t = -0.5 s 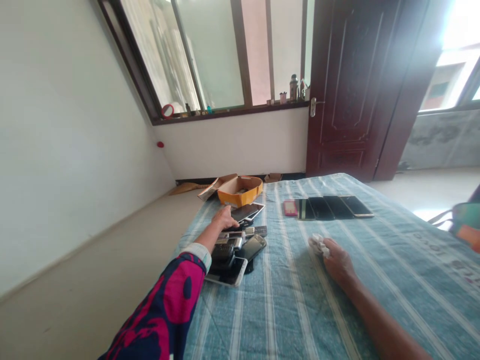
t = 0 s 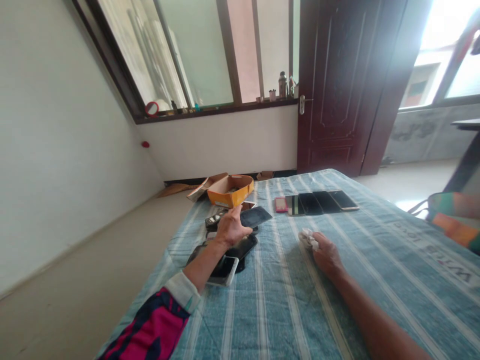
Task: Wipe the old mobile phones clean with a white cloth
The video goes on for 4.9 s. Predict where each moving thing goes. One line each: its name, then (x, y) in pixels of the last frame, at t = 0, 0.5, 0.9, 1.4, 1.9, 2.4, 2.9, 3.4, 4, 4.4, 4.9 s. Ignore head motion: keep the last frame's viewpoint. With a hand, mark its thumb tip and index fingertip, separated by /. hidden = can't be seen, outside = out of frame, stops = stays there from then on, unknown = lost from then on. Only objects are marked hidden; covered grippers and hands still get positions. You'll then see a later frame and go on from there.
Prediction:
black-screen smartphone with white back: (254, 217) (287, 238) (287, 238) (290, 227) (283, 224) (284, 223) (292, 233) (294, 236) (292, 234) stops
crumpled white cloth: (308, 240) (314, 236) (317, 234) (320, 232) (320, 232) (319, 231) (320, 232) (319, 233) (318, 234) (312, 232) (314, 231)
left hand: (249, 228)/(244, 208) (282, 255)/(273, 227) (285, 255)/(276, 235) (282, 234)/(278, 241) (276, 217)/(276, 227) (274, 216)/(278, 228) (292, 247)/(282, 229) (289, 254)/(283, 224) (285, 252)/(280, 221) stops
right hand: (313, 243)/(306, 245) (317, 238)/(310, 235) (319, 237)/(311, 230) stops

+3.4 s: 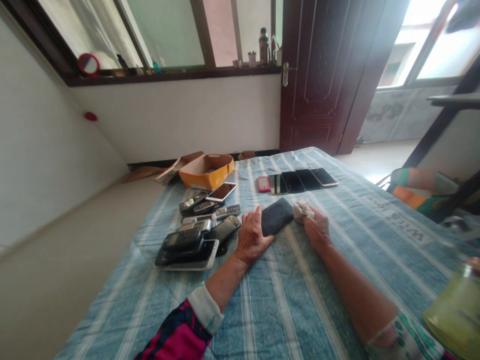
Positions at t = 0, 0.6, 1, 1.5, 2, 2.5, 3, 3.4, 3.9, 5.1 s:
crumpled white cloth: (299, 212) (298, 213) (293, 212) (295, 211) (292, 211) (293, 212) (279, 216) (264, 221) (260, 219) (261, 217)
left hand: (271, 235)/(264, 206) (266, 233)/(261, 203) (265, 232)/(261, 204) (263, 230)/(259, 203) (263, 230)/(259, 203) (263, 230)/(260, 204) (262, 228)/(259, 203) (261, 225)/(258, 202) (264, 228)/(256, 203) (267, 233)/(258, 202)

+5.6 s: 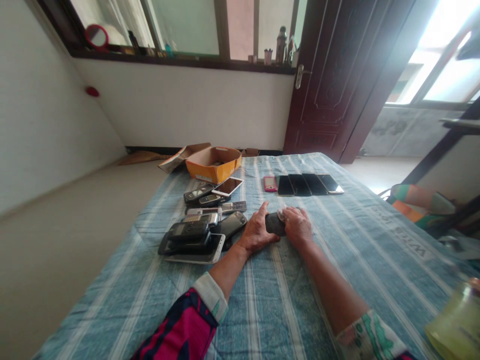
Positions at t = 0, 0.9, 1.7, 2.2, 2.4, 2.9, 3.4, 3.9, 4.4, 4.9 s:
crumpled white cloth: (281, 216) (273, 219) (280, 223) (263, 221) (265, 222) (265, 220) (291, 213) (281, 217) (273, 221) (267, 222)
left hand: (277, 238)/(269, 201) (274, 242)/(268, 207) (270, 240)/(266, 206) (265, 235)/(262, 204) stops
right hand: (287, 219)/(278, 213) (280, 224)/(272, 221) (284, 231)/(276, 225) (269, 228)/(261, 225) (270, 230)/(261, 227) (271, 229)/(262, 227) (293, 215)/(287, 215) (284, 221)/(278, 219) (276, 227)/(270, 227) (272, 230)/(265, 225)

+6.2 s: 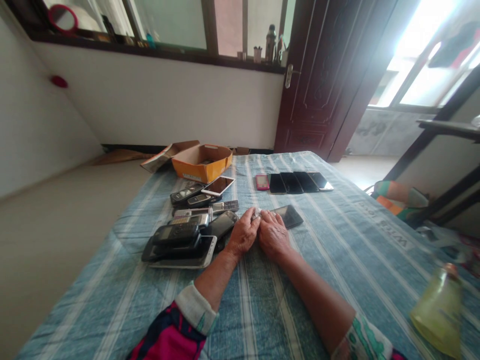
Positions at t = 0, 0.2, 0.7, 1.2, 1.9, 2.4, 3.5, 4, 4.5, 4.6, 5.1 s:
crumpled white cloth: (257, 214) (258, 214) (277, 212) (281, 214) (277, 218) (280, 228) (288, 232) (284, 229) (280, 228) (281, 228) (278, 223)
yellow spray bottle: (438, 308) (438, 308) (438, 308) (438, 308) (438, 308) (438, 308) (427, 296) (391, 283) (363, 275) (360, 276) (345, 292)
left hand: (258, 218)/(258, 209) (258, 218)/(259, 210) (259, 220)/(259, 209) (259, 219)/(258, 210) (262, 218)/(262, 207) (288, 234)/(287, 223) (288, 233)/(283, 227) (283, 231)/(280, 225) (278, 229)/(277, 220) (279, 229)/(277, 220) (276, 227)/(273, 219)
right hand: (261, 227)/(255, 220) (261, 227)/(255, 219) (280, 217)/(275, 212) (282, 218)/(278, 213) (281, 212)/(276, 212) (284, 224)/(284, 213) (414, 251)/(424, 256) (371, 235)/(379, 215) (339, 232)/(349, 205) (332, 235)/(340, 206) (310, 239)/(302, 213)

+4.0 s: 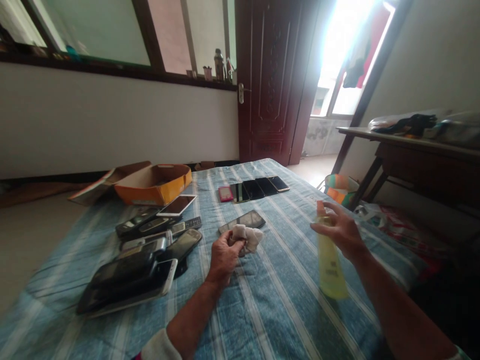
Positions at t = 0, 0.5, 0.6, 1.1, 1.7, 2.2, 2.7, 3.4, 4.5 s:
yellow spray bottle: (329, 258) (302, 258) (299, 260) (290, 277) (290, 280) (291, 277) (304, 261) (373, 260) (358, 264)
right hand: (312, 224)/(318, 206) (286, 228)/(291, 204) (281, 232)/(284, 205) (267, 240)/(256, 218) (266, 236)/(258, 214) (269, 233)/(263, 210) (289, 219)/(297, 199) (368, 222)/(367, 216) (238, 236)/(238, 234)

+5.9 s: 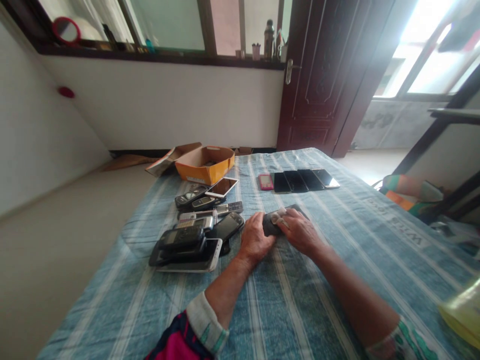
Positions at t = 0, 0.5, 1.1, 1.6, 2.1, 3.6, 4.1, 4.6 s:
crumpled white cloth: (278, 216) (289, 212) (287, 212) (290, 218) (276, 223) (275, 214) (294, 208) (294, 214)
right hand: (278, 222)/(279, 228) (296, 212)/(290, 216) (291, 218)/(282, 217) (294, 224)/(283, 222) (283, 229)/(272, 229) (281, 218)/(273, 219) (299, 212)/(289, 211) (296, 220)/(287, 218)

